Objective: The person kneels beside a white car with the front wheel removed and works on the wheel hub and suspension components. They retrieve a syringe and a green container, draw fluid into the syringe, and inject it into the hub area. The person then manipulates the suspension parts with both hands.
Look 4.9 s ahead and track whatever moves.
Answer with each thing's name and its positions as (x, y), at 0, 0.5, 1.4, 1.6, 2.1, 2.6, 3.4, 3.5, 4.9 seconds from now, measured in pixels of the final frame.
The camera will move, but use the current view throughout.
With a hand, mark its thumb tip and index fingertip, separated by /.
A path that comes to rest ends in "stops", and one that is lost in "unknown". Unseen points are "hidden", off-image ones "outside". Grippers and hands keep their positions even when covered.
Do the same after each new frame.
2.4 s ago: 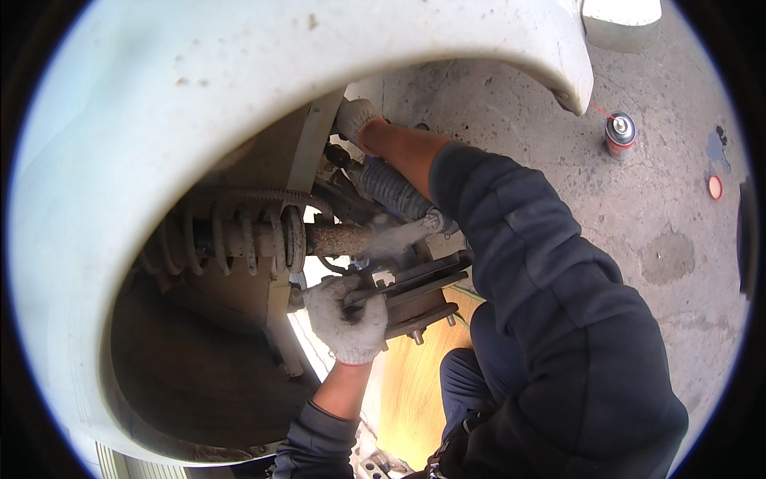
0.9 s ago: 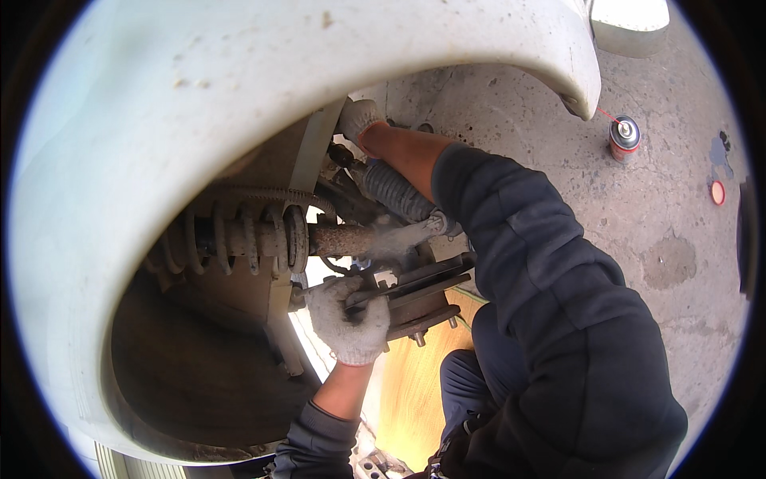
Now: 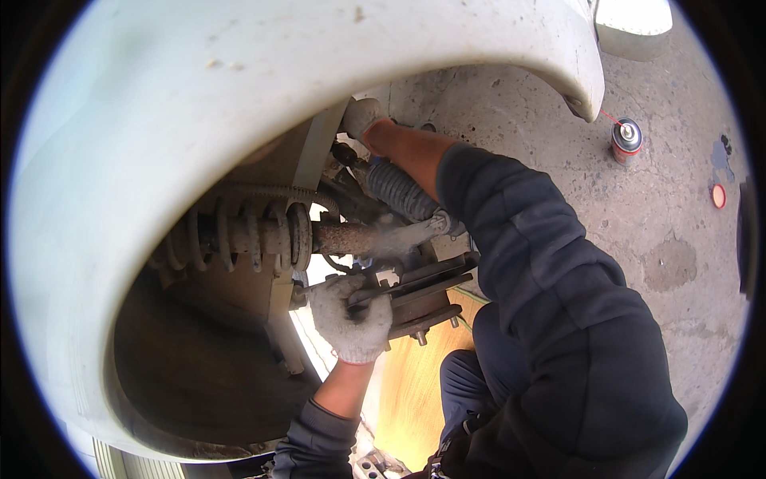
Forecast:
small brush with a pale handle: hidden (375, 114) (516, 173) (507, 176) (413, 153) (338, 140) hidden hidden hidden
left hand: (367, 298)/(357, 283) (376, 295)/(353, 281) (333, 291)/(328, 286) (329, 294)/(331, 285) (330, 301)/(337, 286) (339, 306)/(337, 290) (348, 301)/(339, 288) (348, 300)/(339, 289) (338, 303)/(338, 287)
right hand: (338, 115)/(338, 109) (375, 96)/(381, 110) (525, 171)/(515, 175) (513, 175)/(504, 177) (416, 149)/(407, 150) (348, 146)/(338, 139) (327, 117)/(327, 118) (326, 117)/(329, 118) (335, 134)/(341, 113)

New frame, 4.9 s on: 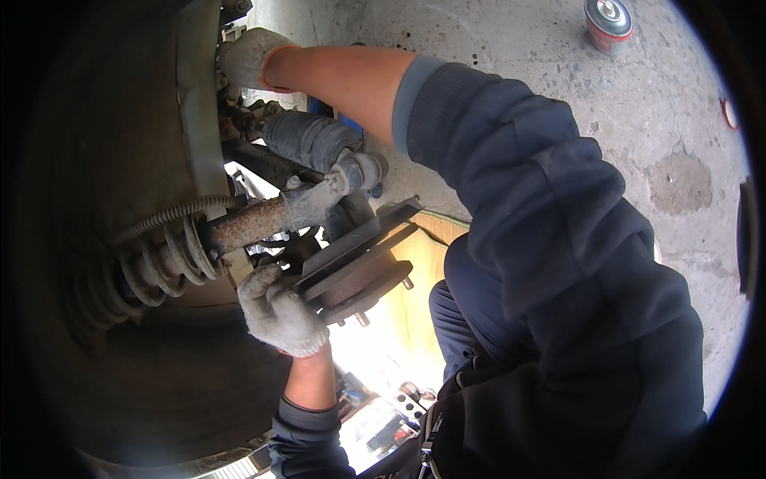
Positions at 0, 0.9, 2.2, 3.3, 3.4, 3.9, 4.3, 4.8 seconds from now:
small brush with a pale handle: hidden hidden hidden (272, 109) (271, 108) (260, 136) (264, 138) (267, 136)
left hand: (276, 290)/(273, 271) (282, 285)/(276, 269) (303, 270)/(289, 263) (302, 265)/(291, 259) (305, 263)/(290, 259) (312, 261)/(289, 259) (304, 264)/(291, 260) (317, 257)/(290, 257)
right hand: (239, 97)/(241, 71) (244, 83)/(248, 61) (397, 70)/(390, 66) (299, 93)/(289, 103) (298, 93)/(288, 102) (306, 166)/(287, 142) (319, 173)/(289, 153) (313, 176)/(284, 149)

